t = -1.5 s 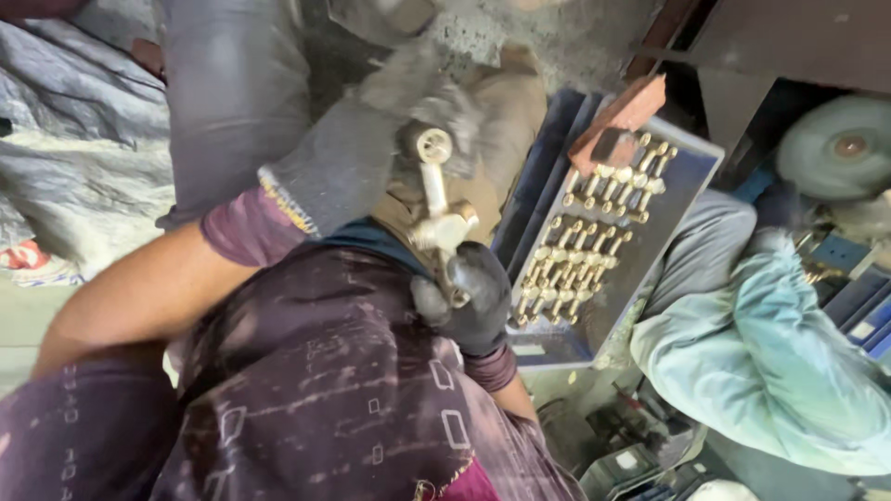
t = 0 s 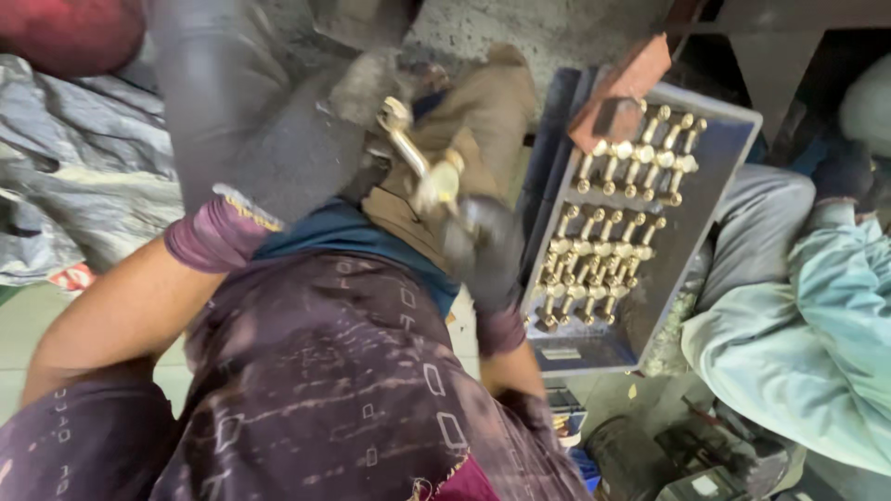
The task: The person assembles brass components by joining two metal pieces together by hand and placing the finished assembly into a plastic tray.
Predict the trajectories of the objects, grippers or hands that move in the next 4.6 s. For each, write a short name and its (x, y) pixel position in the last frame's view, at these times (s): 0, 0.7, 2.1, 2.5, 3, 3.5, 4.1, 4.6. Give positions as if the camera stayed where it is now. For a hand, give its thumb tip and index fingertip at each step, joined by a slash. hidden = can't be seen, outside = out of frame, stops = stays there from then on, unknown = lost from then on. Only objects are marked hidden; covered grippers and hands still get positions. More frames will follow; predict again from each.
cross-shaped brass faucet body: (439, 181) (398, 49) (485, 287) (462, 239) (388, 55) (388, 71) (378, 41) (462, 247)
left hand: (378, 104)/(384, 58) (316, 31)/(315, 26) (471, 207)/(501, 166) (419, 170)/(439, 104) (324, 54)/(313, 35) (306, 55)/(308, 38) (319, 47)/(311, 18) (411, 161)/(444, 114)
right hand: (444, 217)/(468, 199) (421, 54)/(432, 31) (437, 316)/(459, 310) (441, 272)/(449, 272) (426, 80)/(432, 57) (430, 75)/(442, 60) (429, 49)/(422, 45) (430, 299)/(467, 275)

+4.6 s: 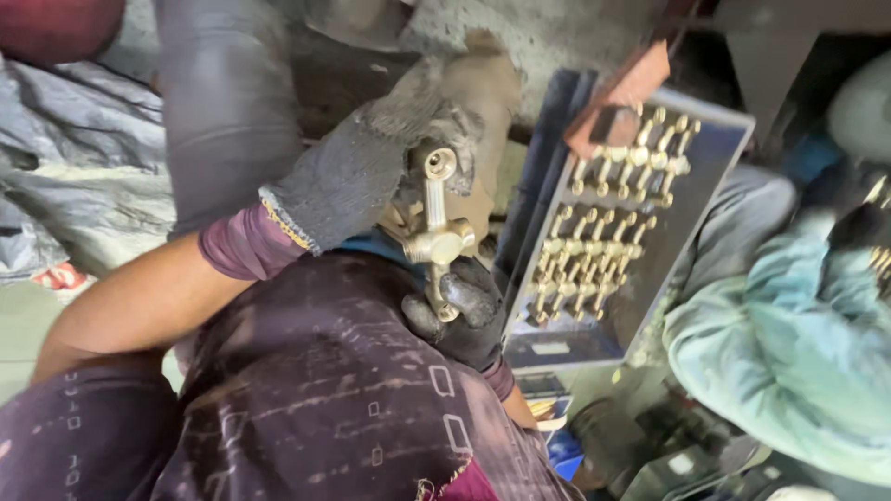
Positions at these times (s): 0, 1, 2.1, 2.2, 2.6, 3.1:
cross-shaped brass faucet body: (441, 244) (402, 98) (396, 64) (385, 70) (389, 46) (412, 166)
left hand: (389, 154)/(422, 105) (325, 25)/(327, 33) (309, 60)/(309, 42) (304, 60)/(308, 46) (309, 58)/(302, 25) (330, 99)/(342, 40)
right hand: (409, 296)/(445, 273) (441, 134)/(447, 114) (455, 85)/(442, 54) (453, 82)/(442, 50) (445, 60)/(437, 35) (437, 214)/(451, 190)

